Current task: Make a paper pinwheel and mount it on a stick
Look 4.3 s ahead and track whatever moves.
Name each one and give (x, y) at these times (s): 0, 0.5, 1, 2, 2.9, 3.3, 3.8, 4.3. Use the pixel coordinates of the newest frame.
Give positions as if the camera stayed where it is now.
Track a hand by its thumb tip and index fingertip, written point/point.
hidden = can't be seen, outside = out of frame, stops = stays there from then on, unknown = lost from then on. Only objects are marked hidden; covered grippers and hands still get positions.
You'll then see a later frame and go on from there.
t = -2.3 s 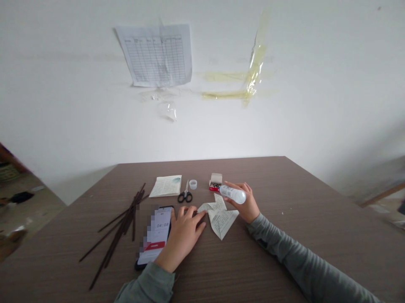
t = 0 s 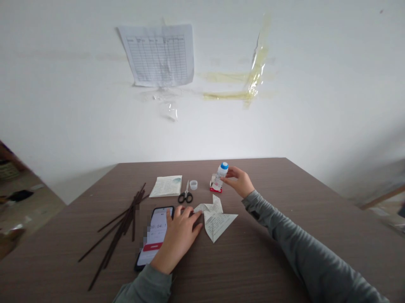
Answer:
white glue bottle with blue top: (221, 175) hidden hidden (205, 178) stops

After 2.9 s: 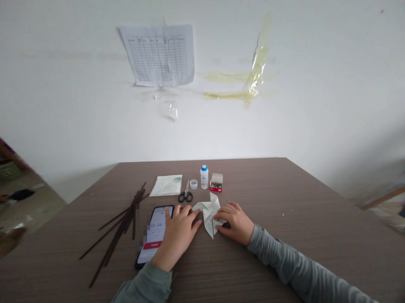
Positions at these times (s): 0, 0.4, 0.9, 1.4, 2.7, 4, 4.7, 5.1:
left hand: (194, 220)/(201, 212) (195, 219)/(200, 211) (194, 218)/(202, 211) (200, 219)/(203, 208) (205, 226)/(212, 212) stops
right hand: (216, 226)/(211, 223) (223, 223)/(211, 222) (219, 218)/(215, 214) (219, 213)/(216, 214) (217, 216)/(211, 217) stops

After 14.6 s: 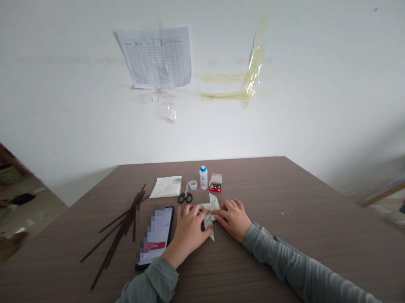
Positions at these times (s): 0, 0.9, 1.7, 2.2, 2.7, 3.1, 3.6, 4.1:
left hand: (206, 225)/(211, 213) (206, 225)/(210, 211) (204, 225)/(209, 212) (195, 219)/(201, 214) (197, 223)/(204, 225) (196, 225)/(207, 211) stops
right hand: (215, 215)/(209, 214) (216, 214)/(210, 214) (220, 214)/(213, 209) (221, 213)/(214, 208) (225, 209)/(218, 204) (225, 208)/(217, 202) (227, 196)/(221, 192) (218, 183)/(214, 184)

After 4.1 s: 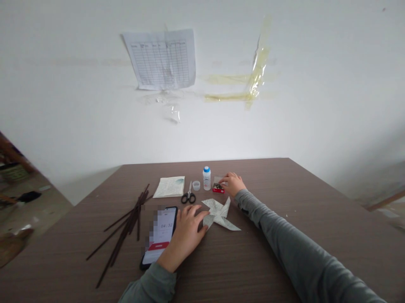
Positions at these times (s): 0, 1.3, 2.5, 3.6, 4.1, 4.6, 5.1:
small metal thumbtack: hidden hidden (226, 209) (222, 216) stops
left hand: (202, 225)/(209, 214) (202, 225)/(208, 215) (208, 214)/(209, 215) (210, 212)/(212, 209) (213, 214)/(214, 214) stops
right hand: (221, 184)/(218, 185) (220, 184)/(217, 187) (225, 208)/(225, 209) (221, 218)/(222, 218) stops

